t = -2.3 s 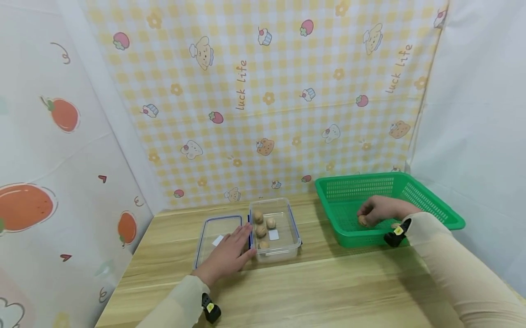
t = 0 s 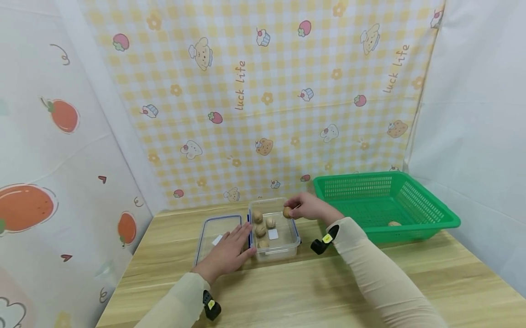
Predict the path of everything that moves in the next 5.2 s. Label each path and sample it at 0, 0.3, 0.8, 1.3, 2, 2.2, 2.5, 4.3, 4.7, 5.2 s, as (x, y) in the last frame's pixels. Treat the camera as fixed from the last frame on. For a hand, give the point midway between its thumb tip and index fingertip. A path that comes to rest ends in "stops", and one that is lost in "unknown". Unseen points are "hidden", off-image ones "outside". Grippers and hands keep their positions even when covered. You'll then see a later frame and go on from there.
brown walnut: (288, 212) (279, 216) (271, 228) (269, 234) stops
brown walnut: hidden hidden hidden hidden hidden hidden hidden hidden (398, 219) (387, 210)
right hand: (284, 211) (276, 216) (267, 229) (267, 236) (280, 210) (310, 190) (349, 183) unknown

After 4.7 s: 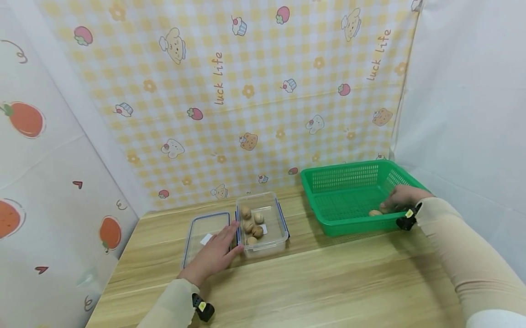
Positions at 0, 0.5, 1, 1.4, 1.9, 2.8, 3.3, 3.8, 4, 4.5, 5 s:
brown walnut: (384, 209) (372, 200) (358, 189) (336, 181) (305, 178) (271, 193) (268, 204) (264, 240) stops
right hand: (382, 210) (371, 201) (356, 188) (335, 178) (302, 175) (270, 192) (266, 200) (268, 191) (277, 180) (336, 169) (365, 197)

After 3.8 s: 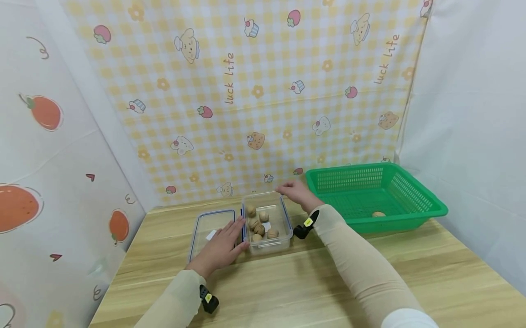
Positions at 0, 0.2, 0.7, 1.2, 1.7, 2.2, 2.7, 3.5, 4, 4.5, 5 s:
brown walnut: (378, 215) (378, 215) (378, 215) (378, 215) (378, 215) (380, 215) (366, 201) (319, 186) (290, 194) (278, 204) (274, 218)
right hand: (274, 190) (283, 179) (342, 170) (369, 198) (373, 211) (382, 218) (365, 204) (319, 190) (289, 198) (276, 206) (257, 198)

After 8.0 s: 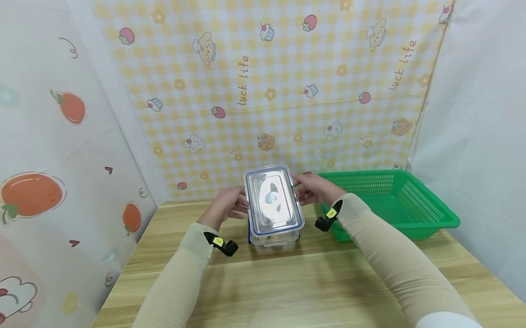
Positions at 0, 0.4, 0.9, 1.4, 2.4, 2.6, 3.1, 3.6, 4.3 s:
clear plastic lid with blue rim: (272, 200) (270, 191) (269, 177) (268, 183) (271, 211) (271, 213) (270, 208) stops
left hand: (242, 191) (239, 180) unknown
right hand: (289, 180) (292, 169) (293, 163) (277, 187) (283, 221) (283, 224) (280, 219) (283, 213) (292, 206)

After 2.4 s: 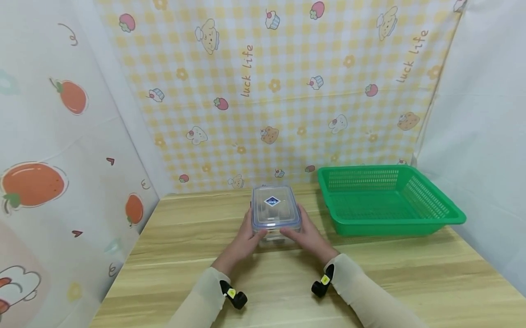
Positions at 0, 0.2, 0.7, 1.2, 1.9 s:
left hand: (257, 216) (256, 220) (257, 216) (254, 212) (246, 204)
right hand: (286, 216) (286, 218) (282, 214) (286, 208) (295, 201)

